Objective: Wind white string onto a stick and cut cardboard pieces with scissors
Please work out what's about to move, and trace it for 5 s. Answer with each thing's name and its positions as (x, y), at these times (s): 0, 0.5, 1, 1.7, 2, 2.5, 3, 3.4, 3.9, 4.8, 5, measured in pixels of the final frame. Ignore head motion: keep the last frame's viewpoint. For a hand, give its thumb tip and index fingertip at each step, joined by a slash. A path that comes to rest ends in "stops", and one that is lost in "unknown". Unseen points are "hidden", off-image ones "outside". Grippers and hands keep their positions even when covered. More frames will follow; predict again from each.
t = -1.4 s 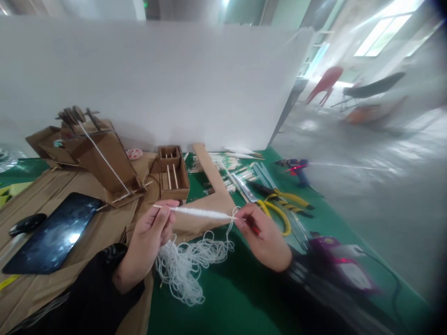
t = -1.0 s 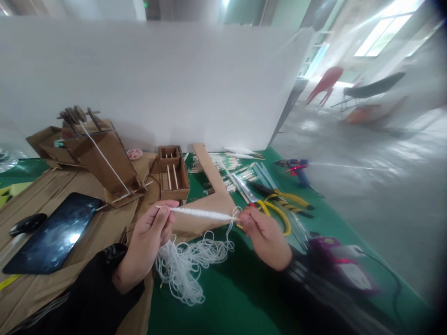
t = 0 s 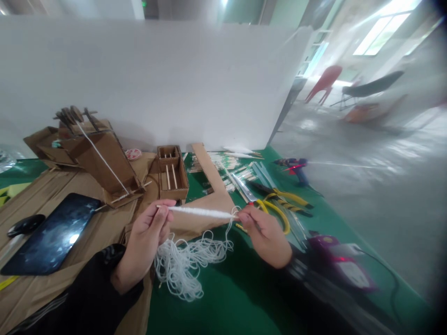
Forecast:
right hand: (239, 215)/(237, 222) (239, 218)/(239, 226) (238, 217)/(237, 217) (237, 218)/(236, 218) (237, 218)/(235, 216) (238, 220)/(236, 227) (236, 220)/(235, 218) (235, 221)/(233, 226) (232, 223)/(231, 225) (231, 225)/(227, 226) (232, 224)/(231, 231)

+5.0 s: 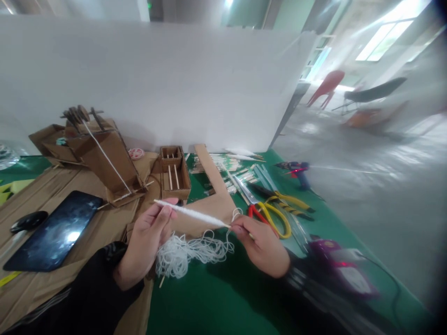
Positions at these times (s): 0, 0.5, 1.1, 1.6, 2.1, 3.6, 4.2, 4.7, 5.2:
wooden stick wound with white string: (196, 214) (196, 215) (197, 214) (197, 214) (196, 217) (199, 229) (192, 226) (194, 228) (195, 233)
loose tangle of white string: (184, 252) (184, 252) (184, 252) (184, 252) (186, 247) (201, 261) (203, 263) (207, 263) (207, 258)
left hand: (170, 206)/(176, 201) (171, 208)/(177, 202) (173, 209)/(178, 204) (174, 210)/(180, 205) (176, 212)/(183, 206) (195, 238)/(202, 222) (190, 238)/(198, 233) (199, 247)/(201, 237) (200, 245)/(201, 235)
right hand: (234, 226)/(232, 232) (232, 227)/(232, 226) (233, 227)/(230, 226) (234, 224)/(232, 225) (235, 226)/(232, 229) (210, 255)/(207, 258) (216, 248)/(214, 256) (219, 241)/(220, 256) (212, 255)/(212, 239)

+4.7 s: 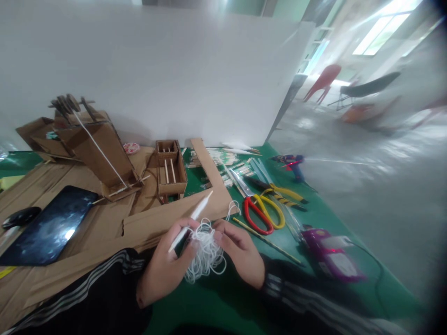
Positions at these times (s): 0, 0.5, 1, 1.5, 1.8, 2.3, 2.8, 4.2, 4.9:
wooden stick wound with white string: (191, 220) (192, 224) (189, 224) (190, 226) (192, 230) (184, 252) (179, 264) (192, 243) (184, 237)
loose tangle of white string: (203, 251) (204, 247) (203, 248) (201, 249) (201, 252) (205, 255) (210, 264) (208, 256) (208, 257)
left hand: (196, 238)/(198, 228) (197, 236)/(198, 227) (190, 234)/(194, 233) (189, 232)/(194, 230) (188, 236)/(196, 230) (185, 244)/(197, 245) (205, 260)/(204, 250) (208, 240)/(205, 249) (197, 241)/(190, 245)
right hand: (215, 231)/(217, 246) (208, 245)/(209, 229) (212, 234)/(214, 239) (220, 239)/(215, 255) (207, 249)/(206, 241) (213, 244)/(214, 246) (210, 253)/(214, 252) (220, 248)/(218, 247) (225, 251)/(225, 250)

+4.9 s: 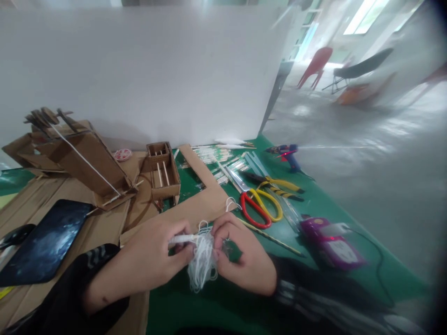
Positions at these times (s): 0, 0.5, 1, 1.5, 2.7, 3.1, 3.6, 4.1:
wooden stick wound with white string: (177, 240) (181, 246) (183, 237) (182, 232) (184, 237) (184, 239) (181, 237) (177, 236)
left hand: (191, 243)/(184, 248) (203, 250)/(203, 261) (201, 238)/(191, 251) (197, 230)/(188, 248) (200, 244)/(198, 248) (201, 234)/(198, 260) (187, 236)/(196, 230) (197, 238)/(195, 240)
right hand: (219, 251)/(218, 250) (214, 251)/(214, 250) (215, 248)/(211, 249) (216, 249)/(213, 248) (220, 247)/(217, 245) (221, 250)/(206, 251) (221, 250)/(202, 242) (223, 252)/(199, 240)

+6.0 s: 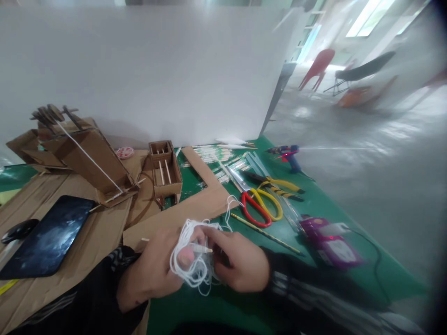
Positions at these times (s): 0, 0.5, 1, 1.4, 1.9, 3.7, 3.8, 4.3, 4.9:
wooden stick wound with white string: (182, 246) (177, 242) (202, 239) (246, 218) (227, 240) (193, 206) (194, 204) (190, 209) (186, 213)
right hand: (221, 264)/(195, 234) (209, 261)/(207, 243) (228, 234)/(224, 240) (293, 189)/(287, 205) (257, 192)/(259, 207) (230, 207)/(229, 209) (232, 205)/(232, 206) (229, 212)/(225, 215) (224, 217)/(225, 225)

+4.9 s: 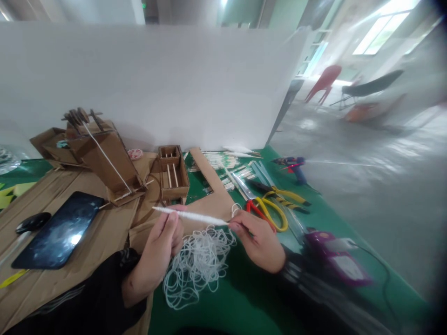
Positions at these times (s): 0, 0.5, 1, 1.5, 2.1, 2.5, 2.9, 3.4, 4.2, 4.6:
wooden stick wound with white string: (194, 217) (191, 217) (190, 216) (189, 218) (187, 218) (186, 217) (186, 218) (185, 219) (182, 220) (181, 220)
right hand: (231, 223)/(232, 231) (227, 225)/(227, 229) (228, 226)/(227, 225) (228, 228)/(228, 232) (227, 228)/(225, 227) (228, 227)/(226, 228) (227, 229)/(226, 230) (228, 230)/(225, 235) (225, 233)/(222, 235) (223, 233)/(221, 233)

